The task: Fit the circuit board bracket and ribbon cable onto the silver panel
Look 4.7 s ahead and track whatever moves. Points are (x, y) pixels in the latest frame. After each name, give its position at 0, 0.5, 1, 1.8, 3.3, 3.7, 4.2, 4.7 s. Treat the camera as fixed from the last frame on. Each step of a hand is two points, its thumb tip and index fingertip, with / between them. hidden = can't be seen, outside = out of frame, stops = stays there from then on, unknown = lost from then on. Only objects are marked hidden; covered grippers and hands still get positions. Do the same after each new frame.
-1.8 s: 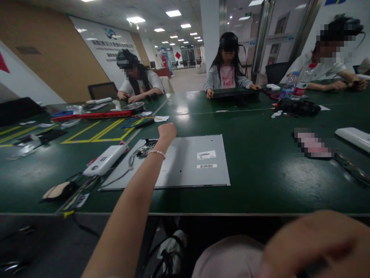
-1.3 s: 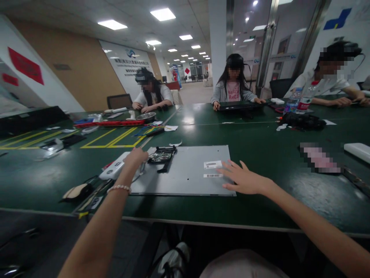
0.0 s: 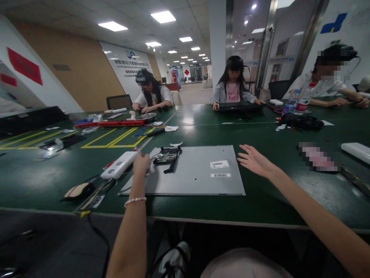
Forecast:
silver metal panel: (187, 170) (195, 170) (203, 170) (220, 169) (240, 167) stops
black circuit board bracket with wires: (168, 156) (168, 156) (168, 156) (168, 156) (168, 156) (168, 156) (168, 156) (220, 152)
right hand: (247, 148)/(242, 145) (251, 143)/(248, 143) (258, 140)/(256, 141) (280, 134)/(272, 139) (289, 138)/(290, 135) (285, 140)/(292, 138) (285, 144)/(288, 142) (283, 145)/(287, 142)

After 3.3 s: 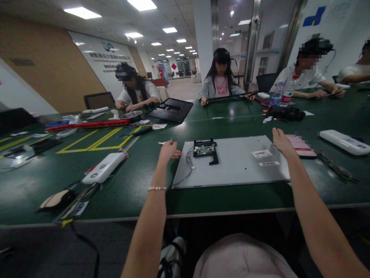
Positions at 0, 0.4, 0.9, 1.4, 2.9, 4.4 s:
black circuit board bracket with wires: (205, 149) (205, 149) (205, 149) (206, 148) (228, 153) (224, 154)
left hand: (179, 142)/(177, 143) (179, 144)/(177, 143) (186, 143)/(183, 137) (203, 156)/(199, 136) (227, 163)/(220, 139) (205, 142)/(199, 128)
right hand: (272, 130)/(274, 128) (270, 133)/(276, 130) (270, 136)/(273, 134) (268, 137)/(272, 134) (266, 138)/(267, 134) (281, 126)/(274, 133)

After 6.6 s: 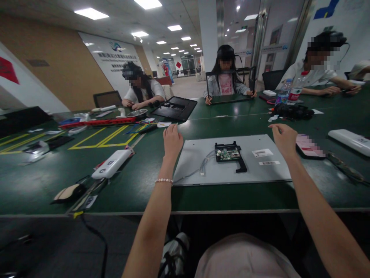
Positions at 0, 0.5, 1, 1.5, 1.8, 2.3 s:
white ribbon cable: (188, 139) (219, 137) (264, 133) (250, 136) (242, 135) (233, 143)
left hand: (179, 134)/(179, 125) (238, 153)/(254, 145) (246, 160)/(247, 160) (244, 154)/(245, 153) (240, 156)/(241, 157) (242, 165)/(241, 155)
right hand: (276, 127)/(269, 127) (269, 129)/(263, 129) (255, 136)/(249, 135) (249, 153)/(243, 150) (253, 151)/(248, 151) (249, 154)/(245, 155)

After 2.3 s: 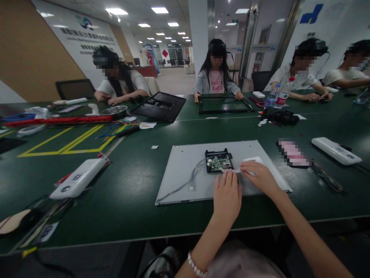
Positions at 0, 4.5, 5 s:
white ribbon cable: (232, 171) (242, 173) (241, 173)
left hand: (238, 185)/(236, 173) (247, 199)/(241, 182) (247, 199)/(241, 182)

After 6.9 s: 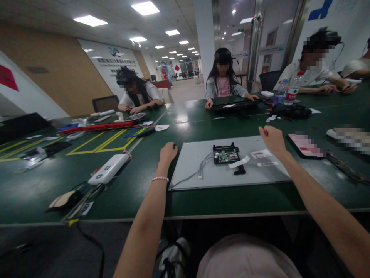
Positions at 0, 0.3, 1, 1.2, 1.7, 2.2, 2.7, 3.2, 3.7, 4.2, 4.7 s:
small white tape piece: hidden hidden hidden (169, 145) hidden hidden hidden hidden hidden (219, 147) (220, 148)
left hand: (176, 146)/(176, 145) (173, 146)/(173, 144) (168, 143)/(168, 140) (168, 146)/(168, 141) (171, 148)/(174, 142) (172, 147)/(173, 145) (169, 141)/(172, 139) (218, 135)/(223, 133) (216, 144)/(219, 143) (217, 147)/(221, 146) (217, 147)/(220, 146)
right hand: (260, 129)/(267, 137) (261, 130)/(265, 138) (257, 138)/(256, 139) (256, 136)/(259, 138) (258, 135)/(257, 136) (261, 131)/(260, 126) (260, 134)/(255, 134) (254, 138)/(250, 138) (250, 143)/(246, 144) (247, 146)/(243, 147) (247, 146)/(243, 147)

